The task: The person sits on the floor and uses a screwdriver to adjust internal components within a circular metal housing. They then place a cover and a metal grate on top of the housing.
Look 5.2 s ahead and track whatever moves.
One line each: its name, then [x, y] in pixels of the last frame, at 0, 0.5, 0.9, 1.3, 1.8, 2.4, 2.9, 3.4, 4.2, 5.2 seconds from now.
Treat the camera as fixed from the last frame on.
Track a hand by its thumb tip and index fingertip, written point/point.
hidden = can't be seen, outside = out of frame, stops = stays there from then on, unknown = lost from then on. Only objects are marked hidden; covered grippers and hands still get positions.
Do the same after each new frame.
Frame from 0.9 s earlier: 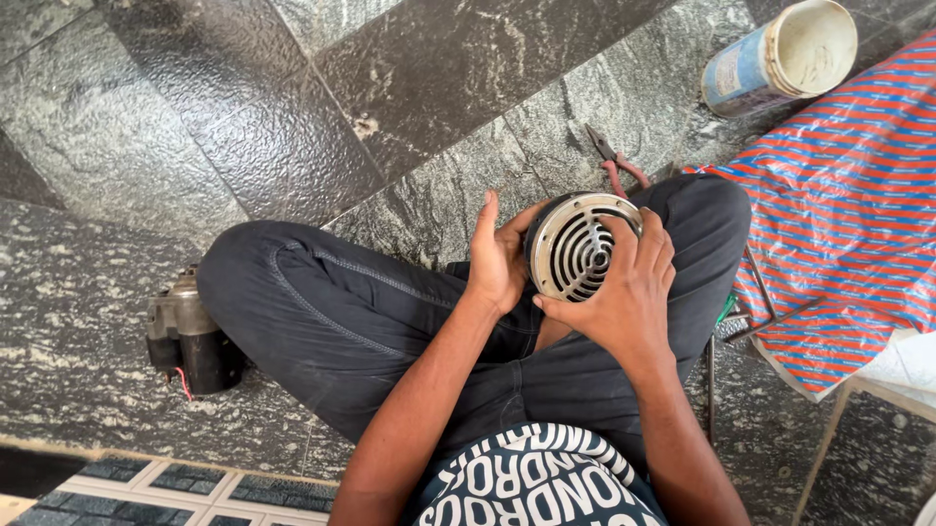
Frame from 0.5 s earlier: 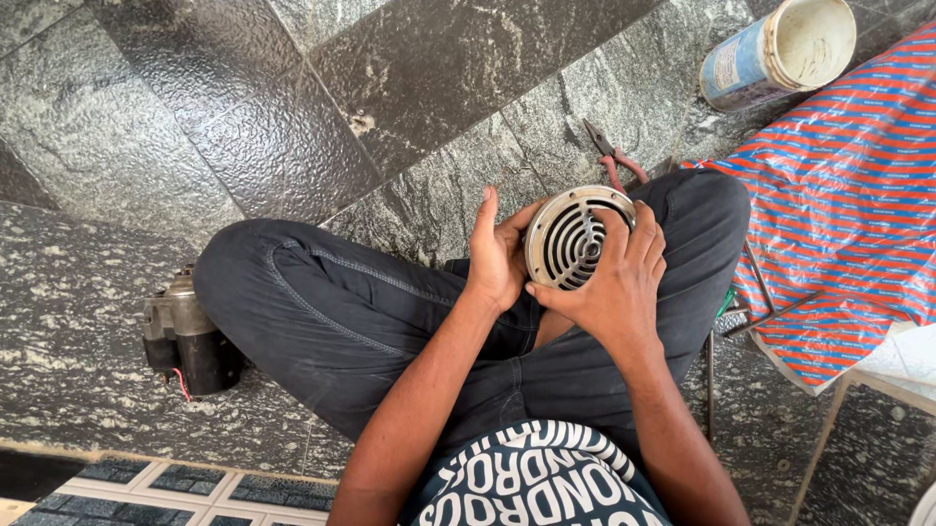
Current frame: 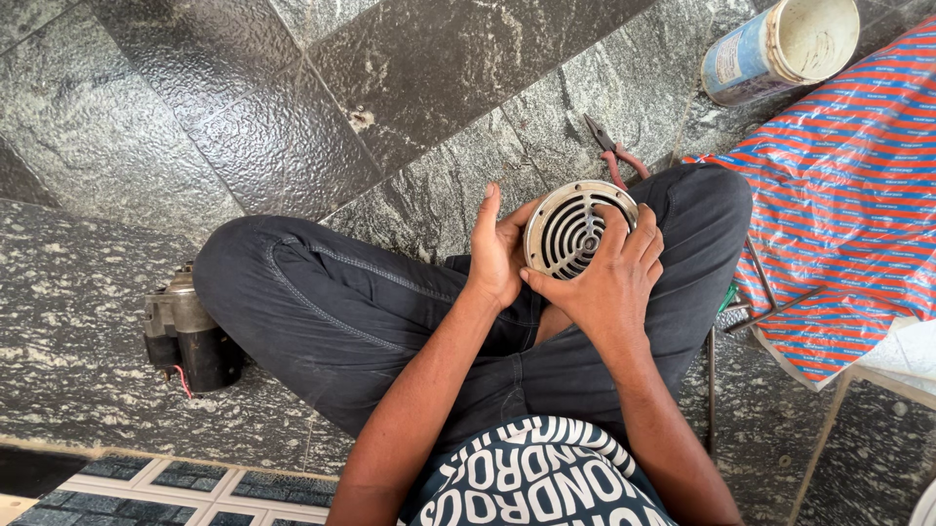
round metal housing with grate: [582, 237] [582, 238] [585, 235] [585, 246] [550, 285] [547, 282] [549, 285] [551, 284] [552, 285] [550, 275]
small metal screw: hidden hidden hidden hidden hidden [577, 234] [541, 239] hidden hidden hidden
left hand: [489, 188]/[556, 197] [542, 238]/[545, 205] [549, 229]/[545, 206] [560, 247]/[542, 213] [529, 269]/[525, 243] [527, 263]/[521, 236] [537, 265]/[529, 236] [542, 264]/[534, 236] [540, 264]/[533, 237] [533, 255]/[533, 219]
right hand: [529, 274]/[606, 207] [529, 275]/[606, 210] [546, 266]/[617, 208] [595, 138]/[587, 133] [527, 166]/[524, 160] [583, 199]/[582, 189] [549, 241]/[544, 230] [550, 235]/[547, 228] [546, 239]/[543, 224] [525, 169]/[521, 158]

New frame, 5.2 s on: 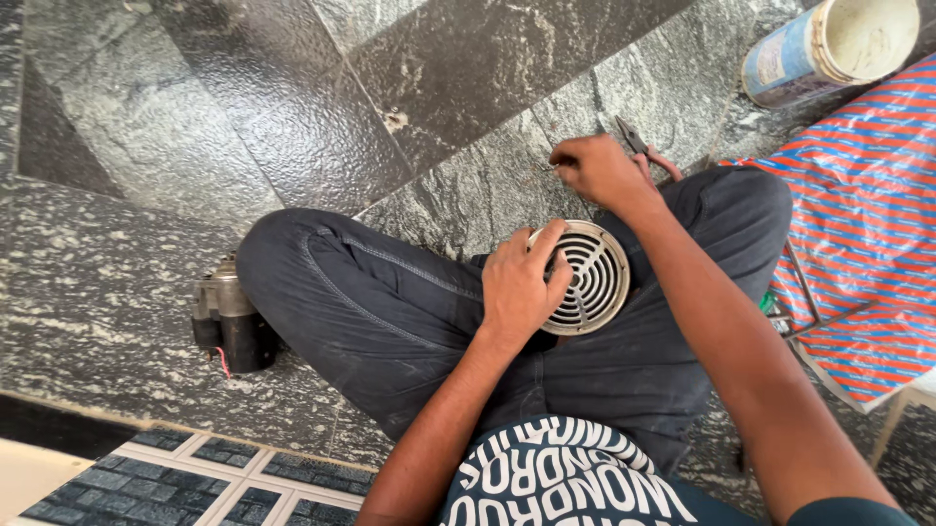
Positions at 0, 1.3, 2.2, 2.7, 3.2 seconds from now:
round metal housing with grate: [576, 278] [549, 252] [554, 285] [526, 318] [537, 313]
small metal nut: [554, 165] hidden [602, 270] [622, 287] [588, 271]
left hand: [560, 257]/[560, 221] [592, 267]/[531, 204] [553, 227]/[576, 225] [535, 262]/[578, 263] [528, 259]/[574, 259]
right hand: [555, 171]/[552, 160] [599, 183]/[591, 186] [615, 275]/[608, 272] [630, 288]/[636, 275] [594, 281]/[599, 268]

